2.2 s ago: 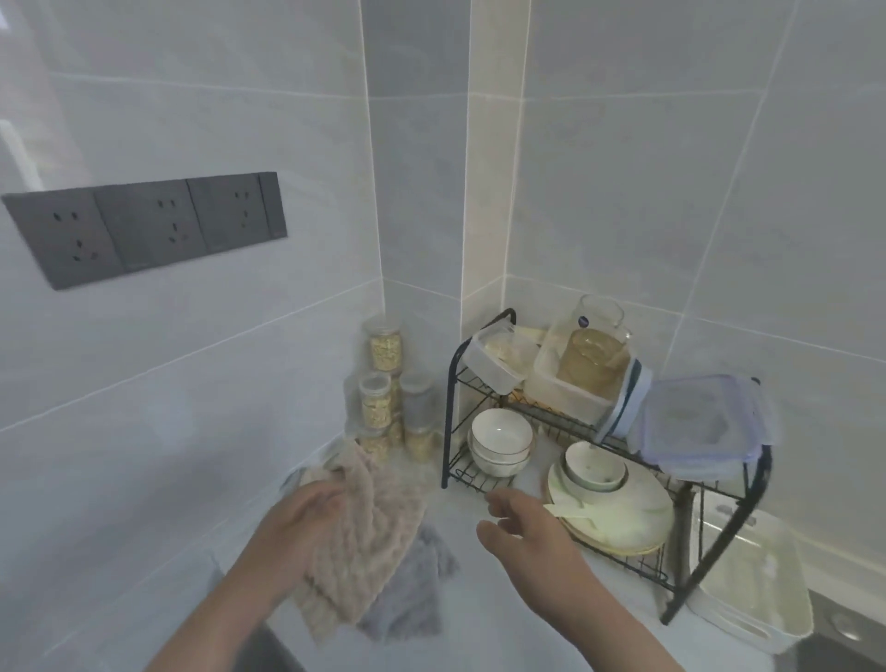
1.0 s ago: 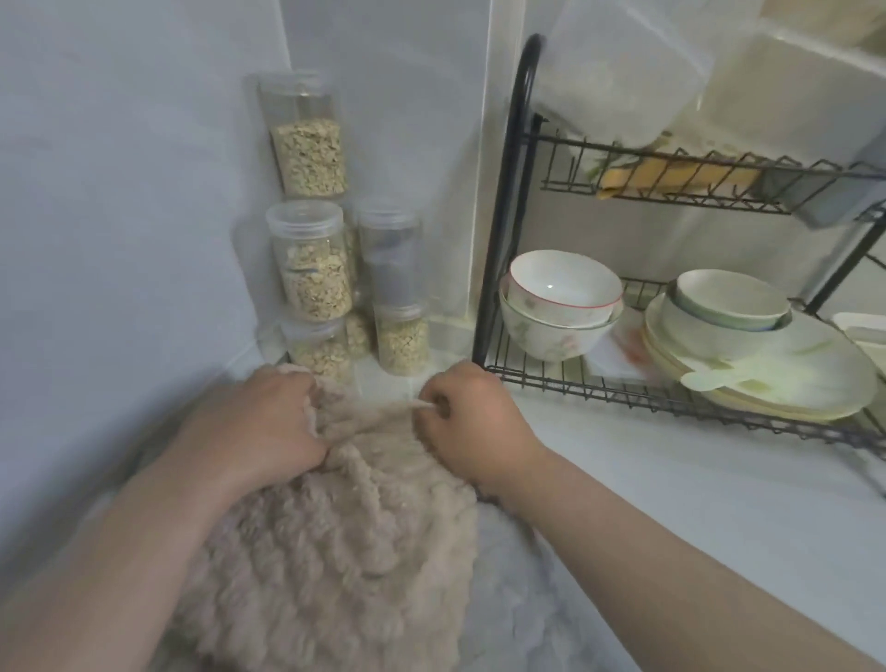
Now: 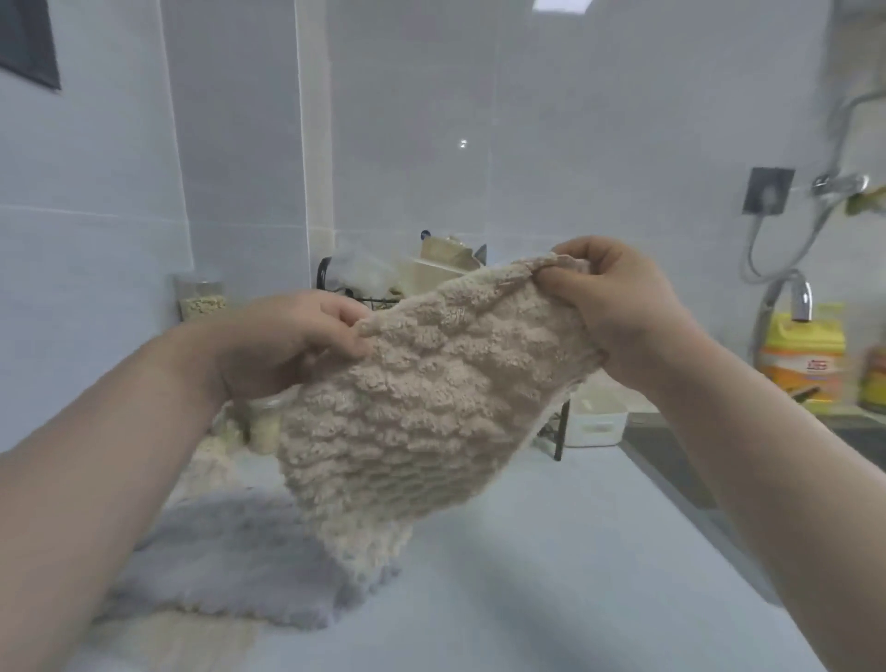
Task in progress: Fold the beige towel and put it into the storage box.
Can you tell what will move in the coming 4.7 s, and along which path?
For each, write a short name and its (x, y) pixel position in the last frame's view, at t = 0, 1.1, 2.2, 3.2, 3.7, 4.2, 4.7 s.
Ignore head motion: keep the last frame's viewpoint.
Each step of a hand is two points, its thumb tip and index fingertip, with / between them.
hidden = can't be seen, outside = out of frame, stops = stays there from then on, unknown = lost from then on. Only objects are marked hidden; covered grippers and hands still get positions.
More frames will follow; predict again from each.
beige towel: (429, 402) (495, 562) (515, 591) (509, 592) (551, 577) (527, 558) (473, 552)
left hand: (370, 375)/(366, 376) (423, 471)/(416, 469) (400, 609)/(402, 615) (477, 605)/(473, 541) (557, 592)/(536, 529) (529, 445)/(549, 475) (441, 521)/(439, 516)
right hand: (532, 275)/(539, 266) (562, 464)/(555, 466) (647, 616)/(640, 619) (580, 550)/(589, 537) (625, 525)/(627, 498) (538, 465)/(532, 443) (501, 520)/(485, 509)

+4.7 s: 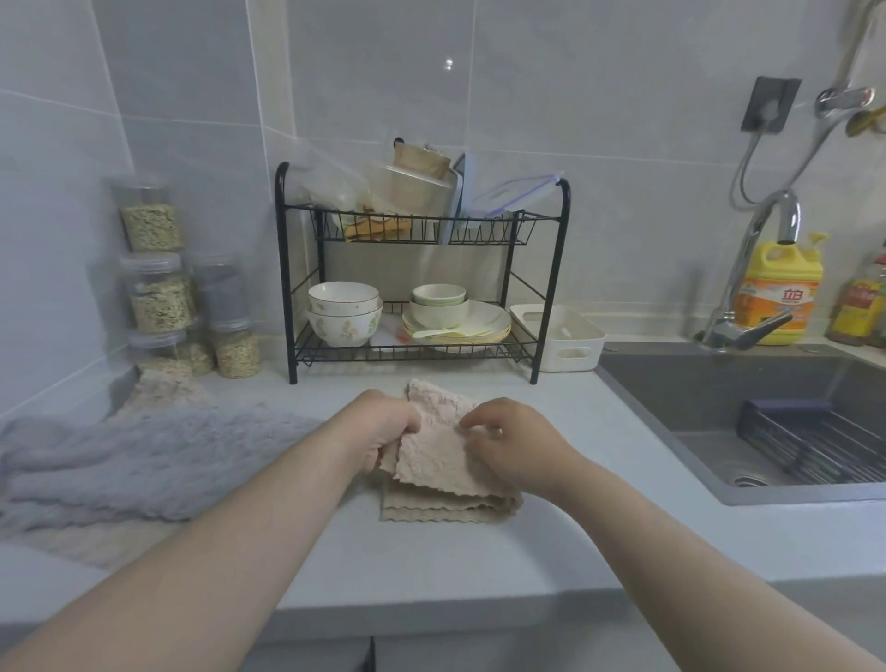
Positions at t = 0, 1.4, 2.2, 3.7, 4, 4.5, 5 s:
beige towel: (443, 460) (458, 489) (463, 454) (457, 474) (456, 473) (466, 386) (486, 246)
left hand: (413, 434)/(411, 430) (441, 423)/(422, 438) (421, 461)/(422, 430) (447, 459)/(434, 470) (438, 468)/(429, 424) (433, 398)/(422, 357) (453, 248)/(456, 235)
right hand: (473, 432)/(457, 422) (488, 456)/(511, 463) (505, 468)/(531, 456) (476, 448)/(477, 446) (481, 469)/(489, 423) (484, 399)/(498, 365) (519, 256)/(519, 231)

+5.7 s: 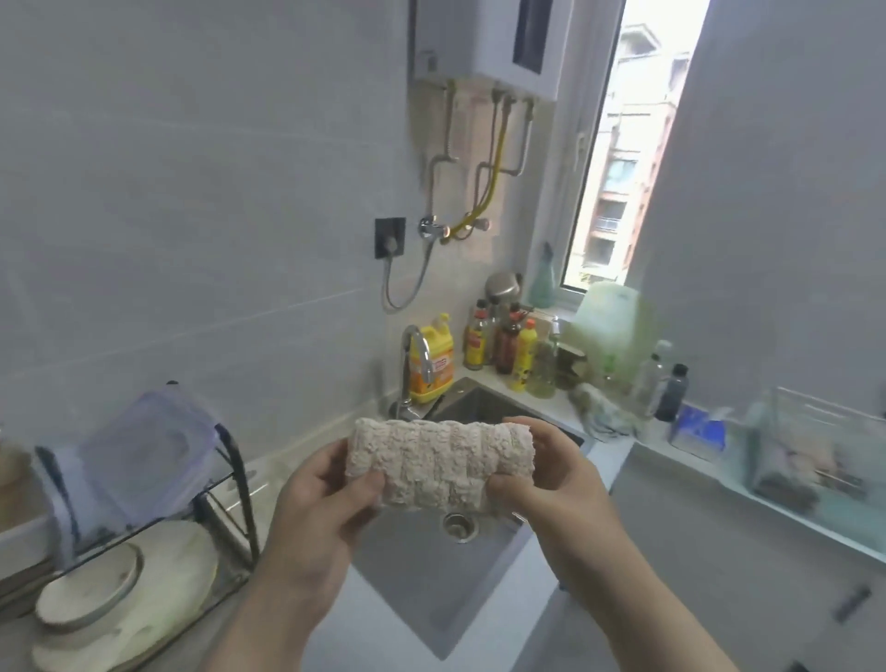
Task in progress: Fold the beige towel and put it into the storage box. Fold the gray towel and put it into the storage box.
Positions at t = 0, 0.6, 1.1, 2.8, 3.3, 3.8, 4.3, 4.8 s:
beige towel: (440, 466) (822, 433) outside hidden hidden hidden (829, 489) (829, 489)
left hand: (389, 498)/(385, 443) (818, 431)/(756, 390) outside unknown
right hand: (494, 495)/(492, 432) (876, 475)/(882, 438) outside unknown

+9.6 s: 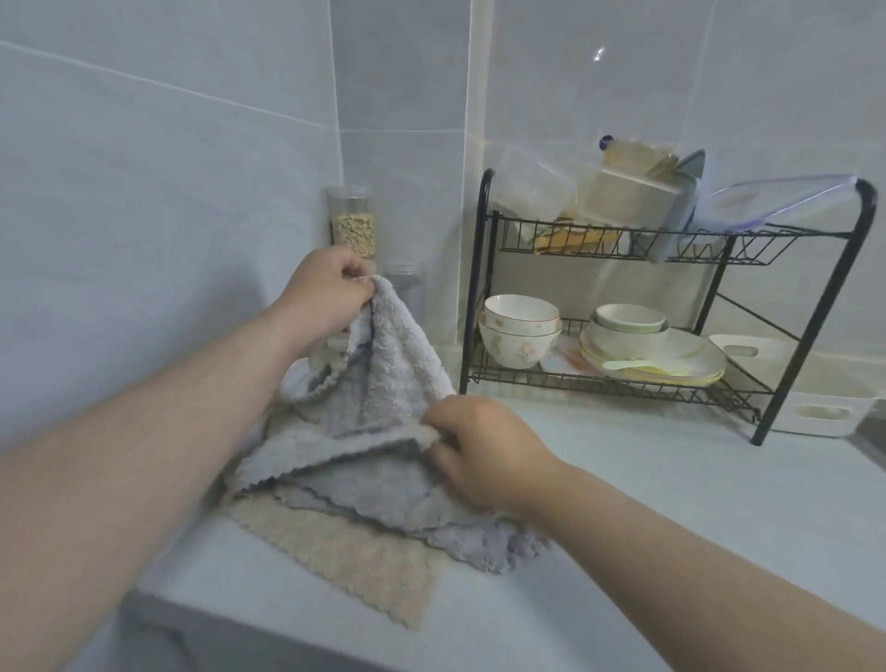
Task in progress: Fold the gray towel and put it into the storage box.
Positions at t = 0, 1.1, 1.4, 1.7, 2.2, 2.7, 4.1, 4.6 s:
gray towel: (367, 464) outside (811, 375) (817, 388) (742, 608) (762, 627) (654, 506) (680, 524)
gray towel: (388, 363) (529, 506) stops
left hand: (372, 278)/(374, 280) (653, 317)/(656, 324) (661, 252)/(684, 248) (644, 332)/(644, 347) (553, 620)/(584, 616) (541, 546)/(536, 575) (581, 428)/(586, 410) (642, 533)/(598, 464)
right hand: (434, 440)/(435, 446) (880, 249)/outside outside outside/(879, 351) outside outside (719, 464)/(711, 443) (751, 550)/(687, 483)

